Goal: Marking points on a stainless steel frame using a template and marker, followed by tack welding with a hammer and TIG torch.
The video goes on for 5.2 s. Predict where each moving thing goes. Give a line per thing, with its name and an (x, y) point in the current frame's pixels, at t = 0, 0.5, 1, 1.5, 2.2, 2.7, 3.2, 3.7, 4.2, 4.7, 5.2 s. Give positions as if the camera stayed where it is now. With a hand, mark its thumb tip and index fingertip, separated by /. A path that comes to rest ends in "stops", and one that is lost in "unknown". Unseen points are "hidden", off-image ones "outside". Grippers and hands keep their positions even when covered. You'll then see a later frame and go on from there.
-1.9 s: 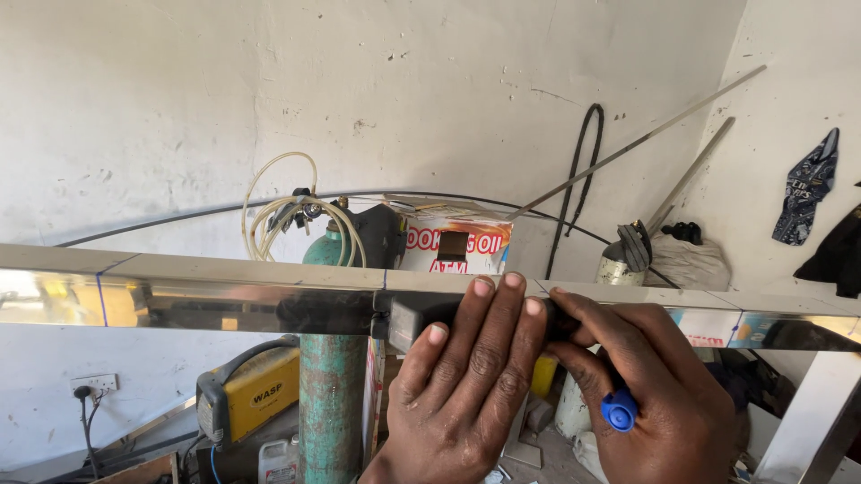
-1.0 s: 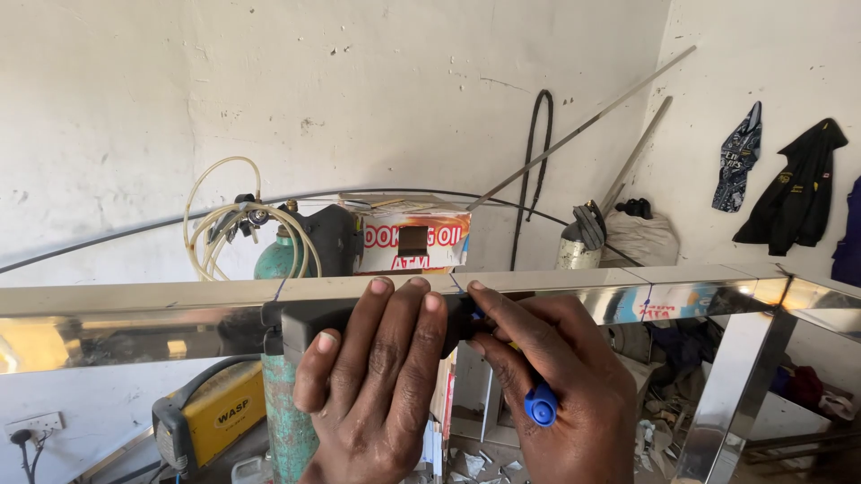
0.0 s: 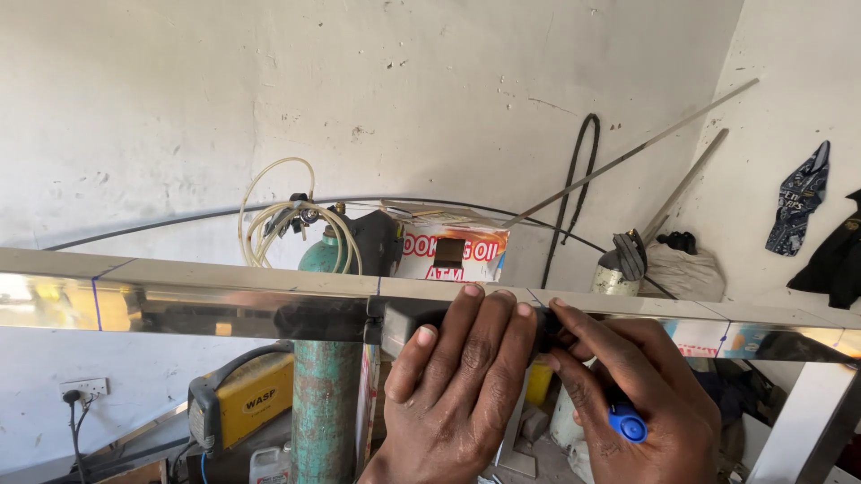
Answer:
black plastic handle template: (457, 327) (460, 329) (463, 327) (409, 338) (442, 387) (416, 395) (457, 323) (477, 328) (456, 324) (467, 330) (460, 330)
blue and white marker pen: (608, 394) (611, 390) (614, 394) (731, 454) (680, 456) (712, 478) (702, 450) (693, 402) (655, 388) (624, 373) (613, 376)
left hand: (512, 359)/(524, 308) (515, 353)/(526, 309) (509, 364)/(524, 310) (446, 373)/(460, 329) (501, 384)/(507, 381) (451, 397)/(469, 370) (507, 351)/(522, 309) (514, 350)/(528, 308) (501, 342)/(521, 306) (501, 348)/(521, 313) (503, 350)/(521, 310)
right hand: (552, 351)/(564, 304) (556, 345)/(566, 302) (559, 349)/(571, 305) (712, 398)/(666, 354) (621, 397)/(598, 356) (674, 446)/(630, 380) (758, 467)/(680, 395) (641, 394)/(656, 369) (577, 369)/(618, 371) (545, 355)/(590, 361) (538, 357)/(581, 362)

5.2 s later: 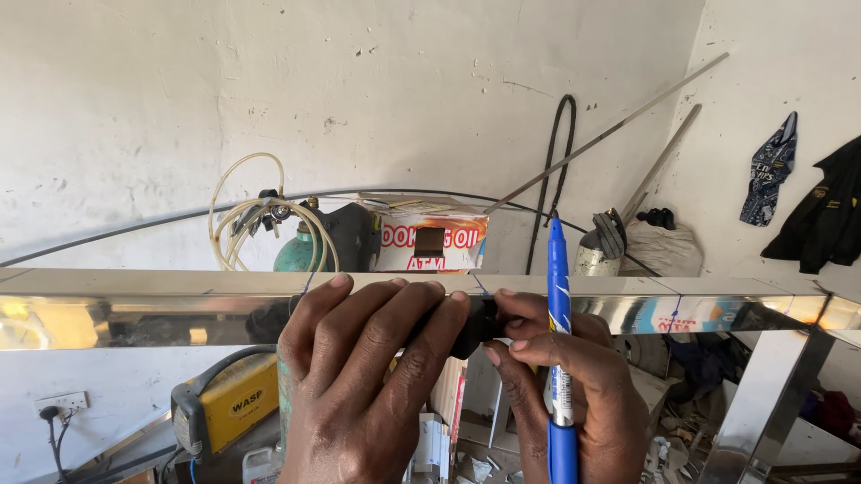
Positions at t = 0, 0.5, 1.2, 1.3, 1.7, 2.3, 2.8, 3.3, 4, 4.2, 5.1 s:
blue and white marker pen: (560, 360) (546, 357) (553, 350) (565, 346) (568, 347) (560, 349) (565, 351) (551, 342) (539, 322) (537, 323) (628, 368)
left hand: (440, 341)/(459, 298) (448, 336)/(457, 300) (441, 369)/(456, 306) (441, 371)/(456, 306) (436, 353)/(456, 303) (432, 354)/(459, 301) (439, 351)/(458, 304) (428, 363)/(452, 306) (447, 327)/(453, 302) (449, 315)/(457, 308) (442, 328)/(455, 303)
right hand: (487, 346)/(526, 348) (478, 338)/(508, 341) (487, 343)/(519, 339) (491, 345)/(536, 337) (496, 350)/(536, 339) (489, 349)/(529, 339) (500, 348)/(537, 345) (500, 351)/(520, 345) (491, 351)/(493, 314) (494, 346)/(492, 317) (625, 364)/(577, 337)

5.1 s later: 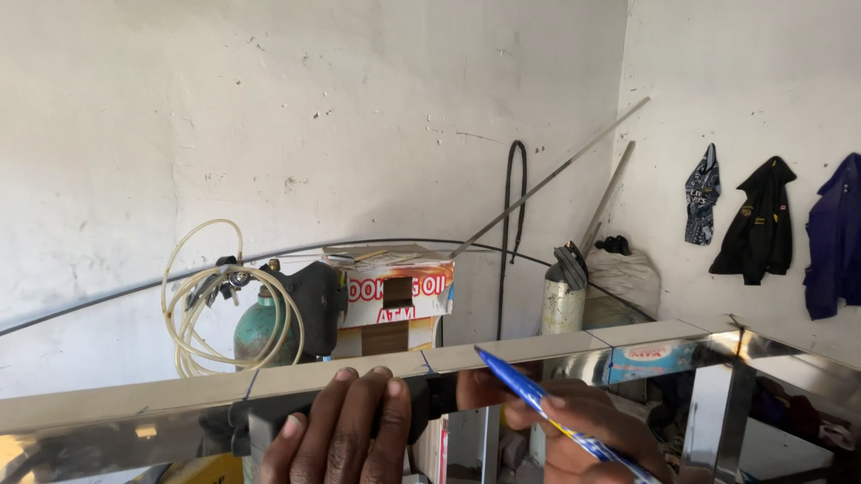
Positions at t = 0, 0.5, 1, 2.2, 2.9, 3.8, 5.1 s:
black plastic handle template: (343, 419) (340, 418) (335, 420) (338, 424) (307, 432) (258, 440) outside
blue and white marker pen: (579, 433) (549, 473) (552, 475) (564, 478) outside outside outside
left hand: (388, 419)/(401, 390) (385, 438)/(408, 383) (385, 444)/(403, 385) (378, 448)/(406, 389) (369, 467)/(384, 404) outside/(324, 440) outside
right hand: (576, 430)/(528, 404) (507, 429)/(485, 423) (488, 426)/(473, 417) (493, 426)/(475, 420) outside outside (253, 472)/(276, 451)

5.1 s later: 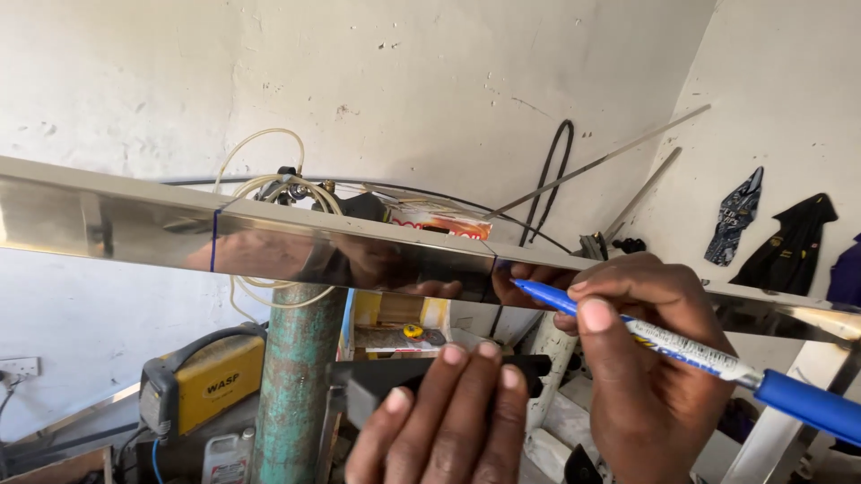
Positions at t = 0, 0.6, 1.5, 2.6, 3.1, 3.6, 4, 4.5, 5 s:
black plastic handle template: (437, 383) (423, 386) (428, 388) (282, 298) (68, 234) outside outside outside outside
blue and white marker pen: (679, 350) (663, 351) (669, 356) (629, 369) (586, 392) (539, 417) (493, 403) (526, 441) (442, 446)
left hand: (508, 392)/(520, 373) (489, 388)/(496, 377) (482, 388)/(494, 375) (347, 330)/(372, 275) (127, 271)/(174, 219) outside/(37, 188) outside/(55, 196) outside/(28, 198) outside/(24, 198)
right hand: (594, 304)/(586, 297) (564, 300)/(559, 292) (563, 301)/(558, 293) (611, 346)/(582, 372) unknown

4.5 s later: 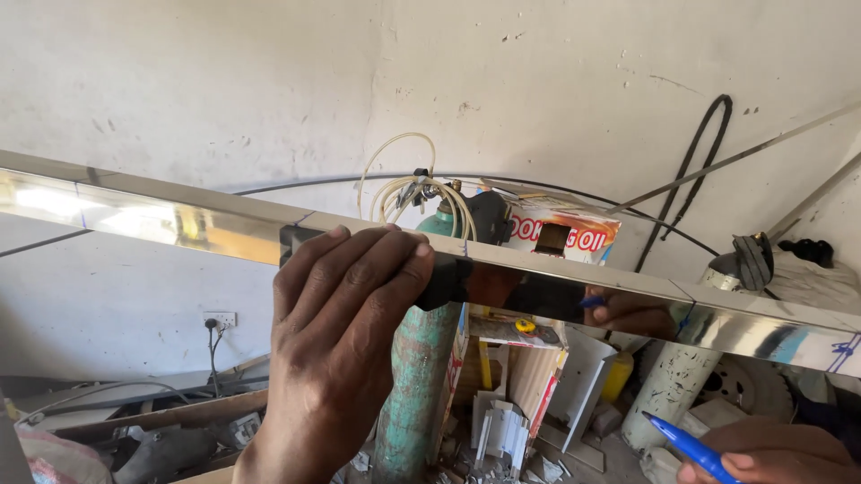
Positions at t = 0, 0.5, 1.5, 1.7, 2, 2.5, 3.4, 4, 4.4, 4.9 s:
black plastic handle template: (377, 269) (350, 259) (320, 251) (319, 251) (306, 251) (299, 253) (295, 252) stops
blue and white marker pen: (706, 460) (646, 450) outside outside (616, 463) (596, 455) (587, 443) (525, 413) (522, 403) (508, 401)
left hand: (385, 283)/(428, 260) (370, 298)/(411, 255) (343, 300)/(390, 248) (337, 310)/(391, 251) (331, 313)/(385, 253) (311, 319)/(374, 252) (318, 307)/(371, 251) (303, 313)/(367, 249) (312, 309)/(367, 251) (315, 303)/(367, 251)
right hand: outside/(719, 447) (666, 483)/(668, 448) (714, 480)/outside (660, 462)/(624, 456) (600, 456)/(593, 417) (582, 448)/(572, 411) (550, 407)/(550, 393) (485, 361)/(495, 344) (479, 356)/(499, 339) (471, 353)/(488, 343)

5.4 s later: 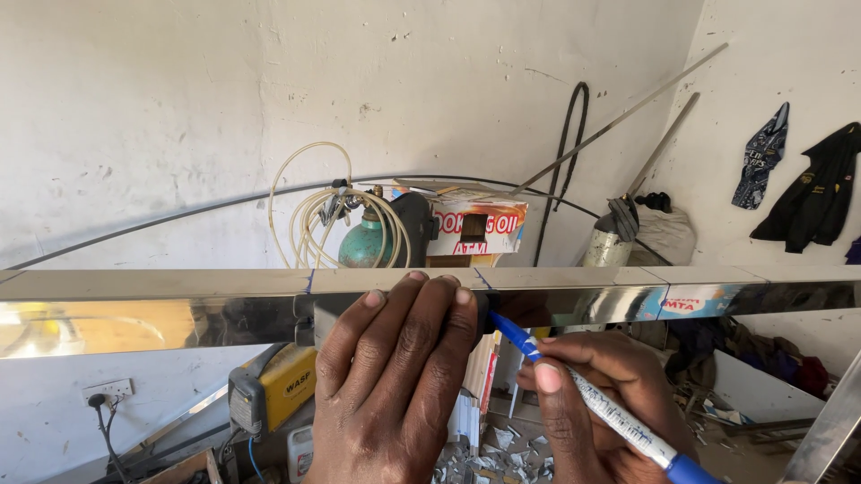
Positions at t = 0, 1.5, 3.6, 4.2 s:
black plastic handle template: (394, 316) (397, 319) (332, 343) (322, 340)
blue and white marker pen: (603, 405) (644, 400) (489, 421) (384, 447)
left hand: (462, 377)/(468, 298) (459, 367)/(471, 300) (368, 416)/(403, 324) (362, 413)/(397, 326)
right hand: (543, 363)/(548, 348) (563, 355)/(552, 337) outside/(490, 450) (368, 477)/(384, 444)

